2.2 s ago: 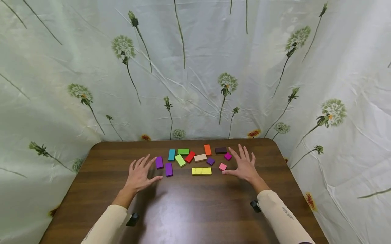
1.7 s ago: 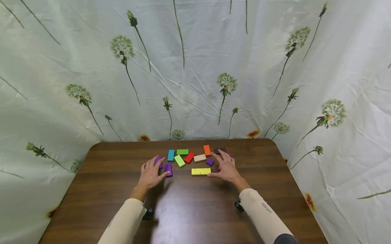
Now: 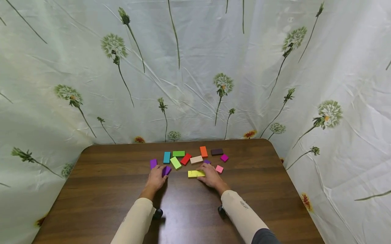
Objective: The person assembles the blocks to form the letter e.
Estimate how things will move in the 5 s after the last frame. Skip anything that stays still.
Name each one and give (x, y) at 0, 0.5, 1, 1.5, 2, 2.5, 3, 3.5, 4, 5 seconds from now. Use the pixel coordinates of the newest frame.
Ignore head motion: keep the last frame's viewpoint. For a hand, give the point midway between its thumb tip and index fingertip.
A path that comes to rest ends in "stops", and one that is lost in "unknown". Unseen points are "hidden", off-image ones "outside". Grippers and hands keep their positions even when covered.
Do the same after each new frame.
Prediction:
long yellow block: (197, 174) (197, 174) (196, 181) (195, 191) stops
purple rectangular block: (167, 171) (167, 171) (167, 171) (167, 171) (167, 174) (174, 188) (179, 191) stops
left hand: (163, 172) (163, 172) (163, 172) (163, 172) (163, 175) (170, 190) (176, 193) stops
right hand: (194, 175) (194, 175) (193, 183) (192, 193) stops

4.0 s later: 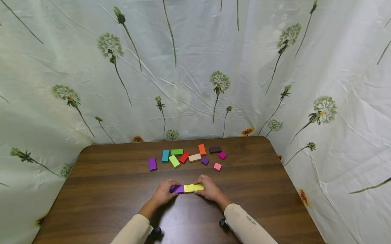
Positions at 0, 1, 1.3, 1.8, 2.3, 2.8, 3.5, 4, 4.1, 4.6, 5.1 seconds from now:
dark brown block: (215, 149) (215, 149) (215, 149) (215, 149) (215, 149) (215, 150) (212, 147) (205, 166) (204, 168) (204, 174) (204, 174)
right hand: (191, 191) (190, 190) (191, 190) (192, 187) (208, 160) (213, 152) (210, 149) (203, 168) (202, 171) (202, 177) (199, 174)

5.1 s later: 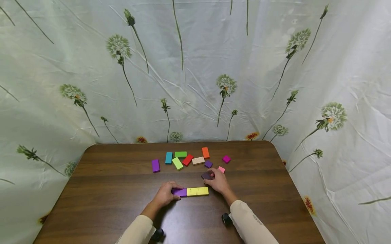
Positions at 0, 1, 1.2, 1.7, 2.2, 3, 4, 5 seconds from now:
beige wooden block: (198, 161) (198, 161) (198, 161) (198, 161) (198, 161) (197, 160) (194, 168) (194, 170)
right hand: (203, 178) (202, 178) (202, 179) (202, 179) (202, 179) (196, 160) (192, 171) (192, 173)

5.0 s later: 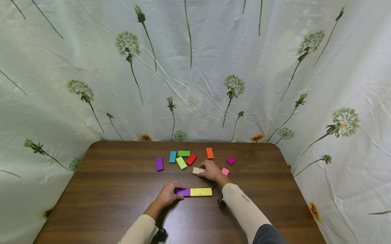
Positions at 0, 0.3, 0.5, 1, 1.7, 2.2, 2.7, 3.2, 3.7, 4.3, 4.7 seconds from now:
right hand: (196, 173) (196, 174) (196, 173) (196, 174) (184, 166) (177, 166) (181, 169) (184, 169) stops

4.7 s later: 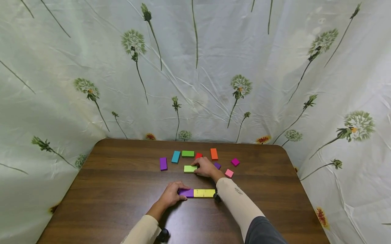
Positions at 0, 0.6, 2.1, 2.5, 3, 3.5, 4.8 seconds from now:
orange block: (214, 154) (214, 154) (205, 147) (178, 163) (175, 170) stops
right hand: (190, 170) (190, 170) (203, 149) (176, 164) (173, 171) stops

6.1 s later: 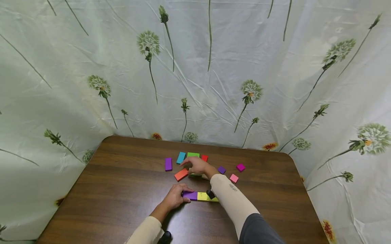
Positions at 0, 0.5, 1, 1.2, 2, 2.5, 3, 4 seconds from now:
left hand: (189, 198) (190, 198) (190, 198) (190, 197) (189, 198) (189, 198) (172, 174) (163, 171)
right hand: (182, 170) (203, 173) (203, 197) stops

